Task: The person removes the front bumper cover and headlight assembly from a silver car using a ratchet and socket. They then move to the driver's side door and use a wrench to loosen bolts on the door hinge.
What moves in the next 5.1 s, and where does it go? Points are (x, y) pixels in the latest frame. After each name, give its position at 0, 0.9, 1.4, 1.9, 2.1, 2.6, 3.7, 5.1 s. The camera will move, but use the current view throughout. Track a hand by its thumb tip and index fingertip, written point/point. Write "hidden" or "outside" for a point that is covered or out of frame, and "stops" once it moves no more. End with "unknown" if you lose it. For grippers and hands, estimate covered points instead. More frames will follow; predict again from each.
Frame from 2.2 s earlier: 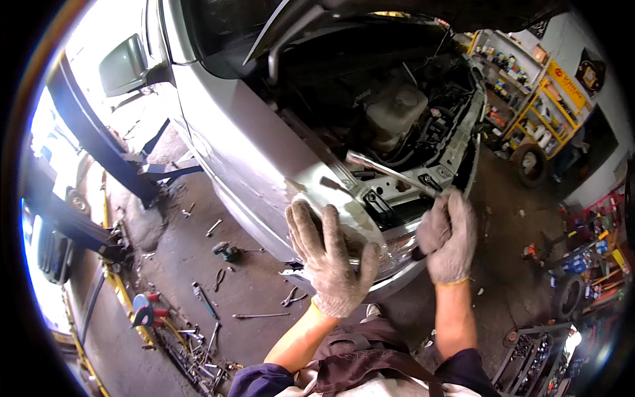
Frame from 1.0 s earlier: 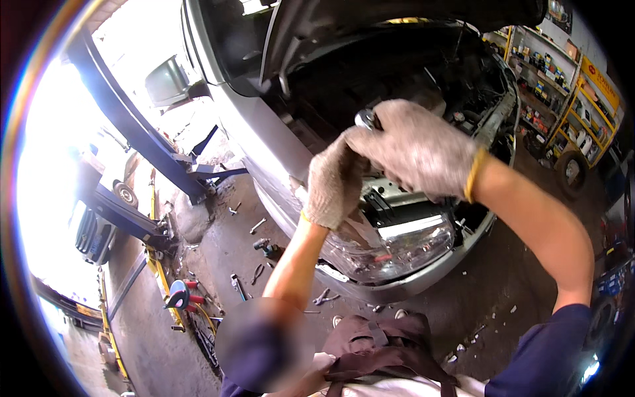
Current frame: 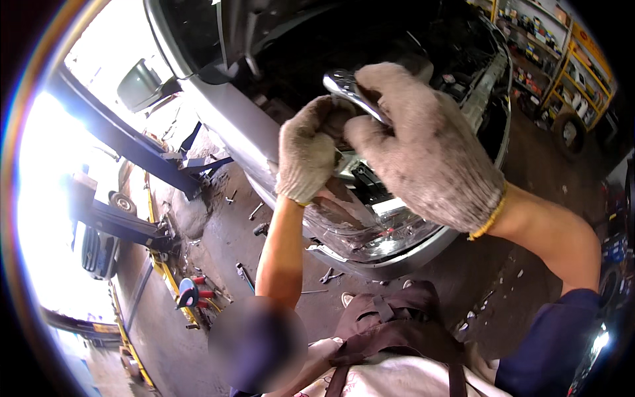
chrome ratchet with extension bar and socket: (347, 87) (348, 88) (338, 93) (327, 89) (335, 96) (268, 24) (269, 40) (282, 42)
left hand: (345, 116)/(349, 99) (350, 126)/(353, 120) (343, 126)/(343, 114) (341, 127)/(328, 117) (356, 129)/(360, 113) (283, 70)/(285, 47) (287, 70)/(287, 64) (272, 45)/(289, 46)
right hand: (363, 119)/(367, 89) (339, 54)/(349, 44) (354, 90)/(354, 74) (344, 136)/(360, 129) (360, 84)/(343, 76) (284, 47)/(301, 38) (290, 71)/(300, 71) (308, 64)/(314, 55)

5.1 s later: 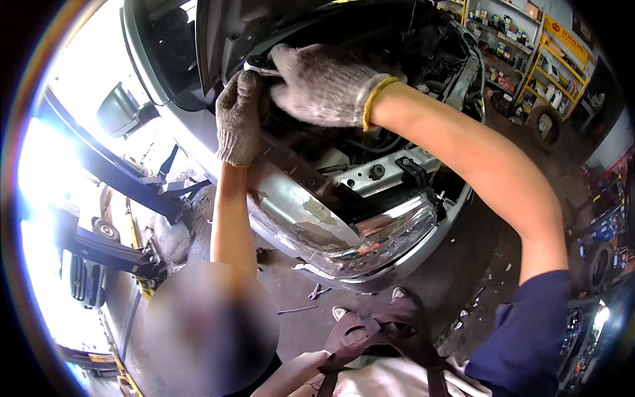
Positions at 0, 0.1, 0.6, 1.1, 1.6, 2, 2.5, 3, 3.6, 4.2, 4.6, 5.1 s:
chrome ratchet with extension bar and socket: (258, 66) (255, 68) (269, 70) (242, 82) (267, 87) (311, 72) (280, 74) (265, 78) (228, 92) (240, 70) (262, 82) (298, 102)
left hand: (248, 70)/(264, 69) (252, 74)/(261, 71) (262, 96)/(264, 83) (256, 94)/(260, 85) (290, 164)/(289, 156) (368, 210)/(362, 212) (383, 199)/(381, 196) (375, 215)/(367, 219) (366, 225)/(344, 222) (240, 142)/(236, 121) (252, 122)/(249, 116) (311, 158)/(314, 152)
right hand: (284, 87)/(290, 77) (283, 99)/(297, 89) (275, 94)/(262, 93) (262, 80)/(255, 73) (289, 61)/(281, 59) (327, 63)/(314, 52) (274, 73)/(303, 61) (255, 75)/(289, 65) (241, 79)/(258, 79) (236, 98)/(250, 82) (265, 106)/(279, 94) (324, 154)/(330, 143)

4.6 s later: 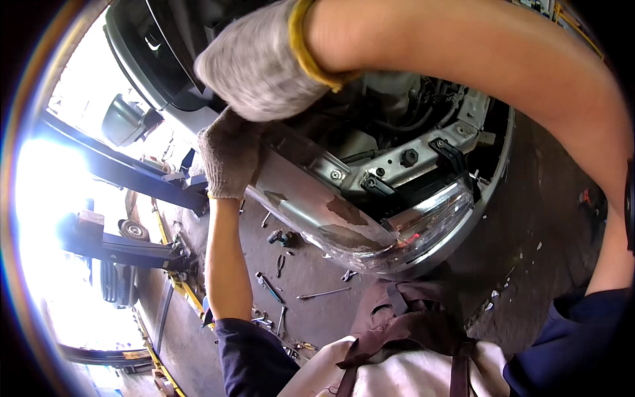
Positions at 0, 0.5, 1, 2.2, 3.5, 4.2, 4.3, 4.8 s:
chrome ratchet with extension bar and socket: (257, 74) (301, 92) (336, 108) (472, 235) (385, 332) (409, 255) (400, 253) (410, 249)
left hand: (258, 118)/(254, 112) (328, 153)/(331, 144) (319, 167)/(316, 153) (378, 205)/(359, 188) (372, 222)/(372, 204) (420, 232)/(425, 218) (417, 234)/(423, 223) (409, 233)/(416, 223)
right hand: (263, 102)/(279, 85) (338, 158)/(345, 140) (344, 169)/(345, 152) (489, 249)/(473, 263) (403, 341)/(391, 349) (432, 247)/(423, 247) (425, 249)/(421, 247) (406, 262)/(410, 238)

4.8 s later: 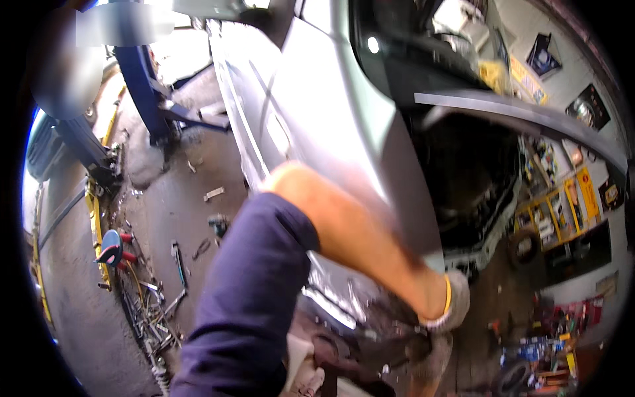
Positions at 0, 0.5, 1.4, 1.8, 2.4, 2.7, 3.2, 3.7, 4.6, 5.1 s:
chrome ratchet with extension bar and socket: (415, 328) (425, 327) (424, 328) (410, 331) (395, 362) (415, 383) (465, 357) (464, 370) (464, 339) (459, 368)
left hand: (434, 319)/(436, 313) (443, 320)/(446, 316) (446, 320)/(448, 314) (441, 307)/(442, 300) (455, 308)/(454, 294) (412, 334)/(432, 327) (466, 300)/(476, 274) (480, 285)/(486, 268) (487, 296)/(491, 279) (488, 293)/(490, 279)
right hand: (417, 338)/(428, 322) (441, 333)/(440, 326) (449, 331)/(443, 326) (442, 329)/(429, 337) (428, 361)/(414, 368) (442, 373)/(432, 381) (473, 351)/(463, 365) (466, 367)/(457, 380) (471, 359)/(461, 364) (460, 385)/(448, 388)

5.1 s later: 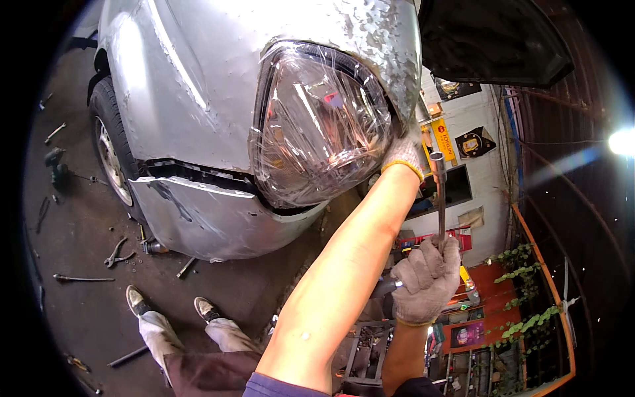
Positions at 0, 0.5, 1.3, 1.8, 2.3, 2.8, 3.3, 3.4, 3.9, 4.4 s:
chrome ratchet with extension bar and socket: (442, 213) (428, 195) (400, 200) (367, 216) (344, 244) (332, 281) (377, 204) (386, 194) (416, 202) (349, 279)
left hand: (412, 144)/(409, 131) (397, 148)/(392, 140) (407, 103)/(391, 89) (392, 90)/(375, 79) (395, 91)/(370, 75) (371, 98)/(352, 82) (384, 107)/(365, 106) (388, 112)/(367, 111) (392, 131)/(380, 129) (365, 249)/(366, 226)
right hand: (454, 239)/(447, 245) (450, 214)/(440, 213) (413, 210)/(413, 223) (380, 235)/(377, 232) (357, 271)/(355, 263) (343, 294)/(338, 286) (390, 219)/(390, 217) (398, 207)/(397, 206) (424, 210)/(426, 215) (417, 218)/(409, 210)

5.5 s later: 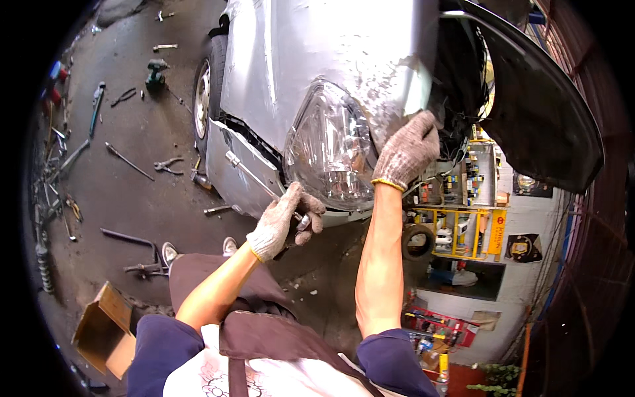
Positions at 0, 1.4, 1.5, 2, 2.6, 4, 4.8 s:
chrome ratchet with extension bar and socket: (273, 195) (304, 129) (308, 120) (316, 146) (375, 258) (375, 224) (408, 252)
left hand: (295, 182)/(318, 211) (349, 148)/(341, 162) (352, 136)/(347, 152) (354, 156)/(345, 173) (382, 230)/(359, 227) (361, 125)/(372, 69) (395, 188)/(396, 170)
right hand: (433, 111)/(412, 121) (367, 143)/(381, 131) (362, 141)/(377, 139) (366, 127)/(374, 136) (325, 270)/(303, 257) (391, 231)/(378, 234) (420, 270)/(407, 263)

